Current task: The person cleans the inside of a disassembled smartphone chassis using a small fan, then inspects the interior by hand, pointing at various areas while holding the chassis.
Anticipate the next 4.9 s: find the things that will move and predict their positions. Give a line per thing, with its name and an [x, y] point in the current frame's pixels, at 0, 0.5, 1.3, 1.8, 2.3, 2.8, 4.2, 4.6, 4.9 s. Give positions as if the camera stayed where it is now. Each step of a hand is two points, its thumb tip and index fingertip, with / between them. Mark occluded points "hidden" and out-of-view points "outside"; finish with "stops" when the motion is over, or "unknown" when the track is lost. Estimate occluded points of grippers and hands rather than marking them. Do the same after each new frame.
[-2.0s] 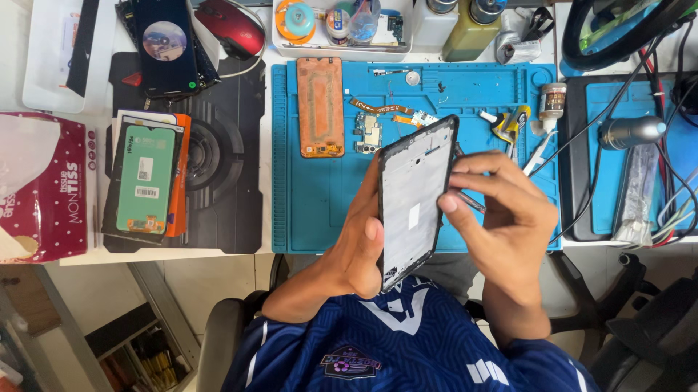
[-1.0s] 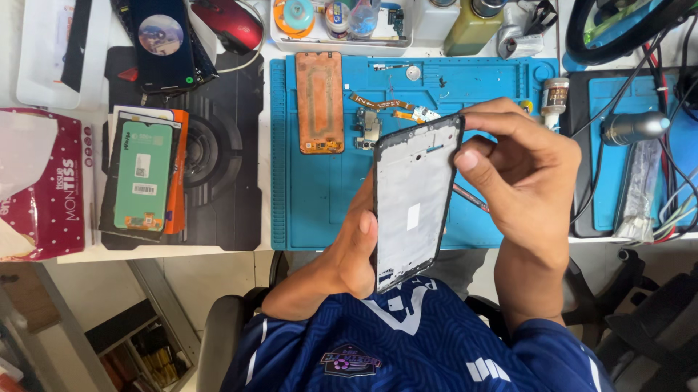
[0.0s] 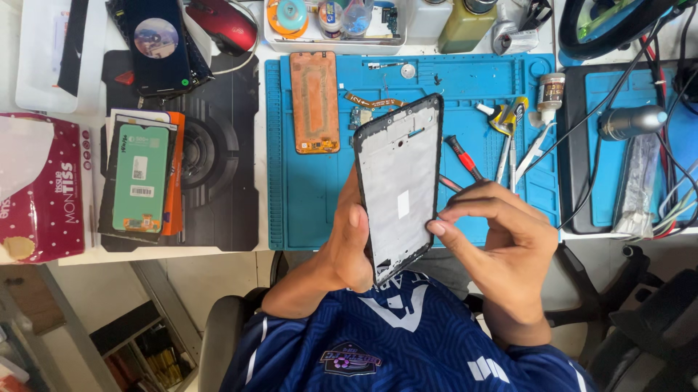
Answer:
black and silver smartphone chassis: [400, 189] [398, 187] [398, 181] [404, 192] [395, 194] [397, 196] [399, 204] [405, 227] [412, 235]
left hand: [355, 209]/[408, 152] [350, 200]/[405, 145] [342, 175]/[419, 177] [346, 173]/[417, 164] [340, 172]/[388, 168] [339, 181]/[393, 174] [341, 191]/[412, 170] [348, 218]/[427, 182] [359, 216]/[434, 206]
right hand: [432, 228]/[444, 214] [434, 219]/[437, 214] [473, 176]/[469, 184] [485, 175]/[449, 171] [469, 198]/[432, 206] [470, 192]/[456, 176] [489, 177]/[475, 156] [494, 156]/[510, 143] [476, 174]/[470, 150]

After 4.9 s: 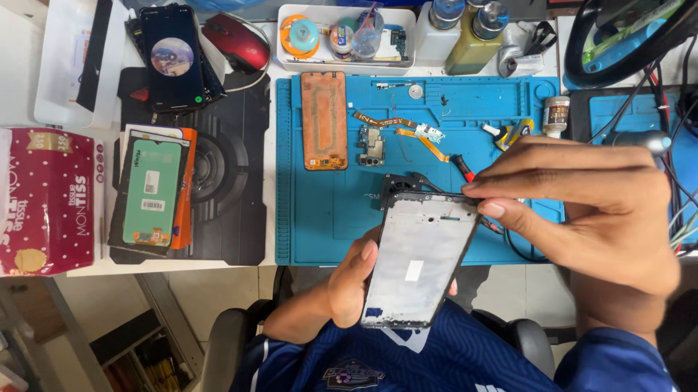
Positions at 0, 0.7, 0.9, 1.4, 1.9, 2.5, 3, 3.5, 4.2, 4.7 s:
left hand: [369, 240]/[441, 230] [382, 240]/[450, 243] [385, 238]/[450, 243] [378, 231]/[445, 244] [379, 229]/[444, 243] [372, 222]/[439, 232] [374, 224]/[439, 234] [375, 223]/[440, 236] [380, 225]/[444, 240] [390, 229]/[445, 247]
right hand: [485, 205]/[480, 182] [450, 201]/[481, 194] [439, 195]/[480, 194] [481, 197]/[468, 189] [472, 198]/[469, 191] [486, 154]/[464, 151] [489, 123]/[487, 134] [459, 193]/[448, 179] [500, 182]/[460, 172] [446, 192]/[431, 178]

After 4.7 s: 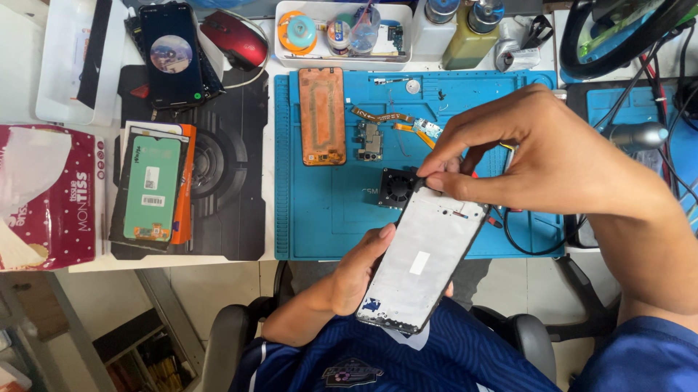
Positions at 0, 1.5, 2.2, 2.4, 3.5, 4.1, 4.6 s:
black and silver smartphone chassis: [424, 255] [411, 271] [412, 267] [417, 273] [403, 273] [400, 278] [396, 275]
left hand: [390, 223]/[445, 241] [373, 241]/[417, 240] [376, 241]/[427, 251] [385, 243]/[433, 258] [366, 248]/[412, 244] [363, 256]/[407, 251] [352, 257]/[391, 242]
right hand: [445, 184]/[430, 170] [508, 295]/[427, 198] [558, 274]/[487, 206] [547, 269]/[462, 182] [550, 336]/[466, 224] [551, 343]/[440, 216] [591, 363]/[474, 231]

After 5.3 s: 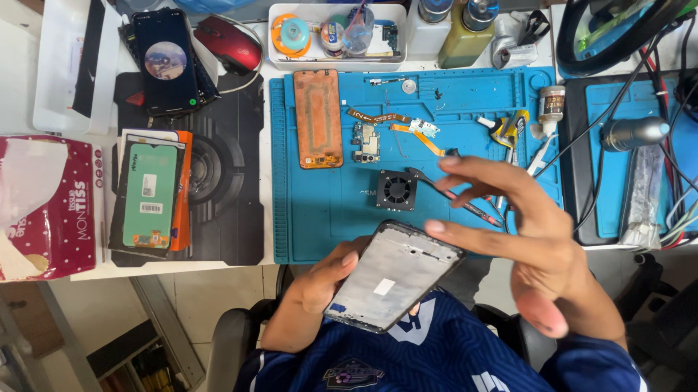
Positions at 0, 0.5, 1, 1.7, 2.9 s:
black and silver smartphone chassis: [393, 277] [399, 279] [417, 280] [421, 274] [418, 260]
left hand: [355, 258]/[401, 249] [359, 264]/[404, 251] [381, 250]/[422, 247] [387, 244]/[426, 260] [370, 219]/[440, 248]
right hand: [577, 340]/[440, 221] [584, 351]/[461, 233] [592, 323]/[416, 209] [596, 328]/[431, 198] [445, 123]/[448, 152]

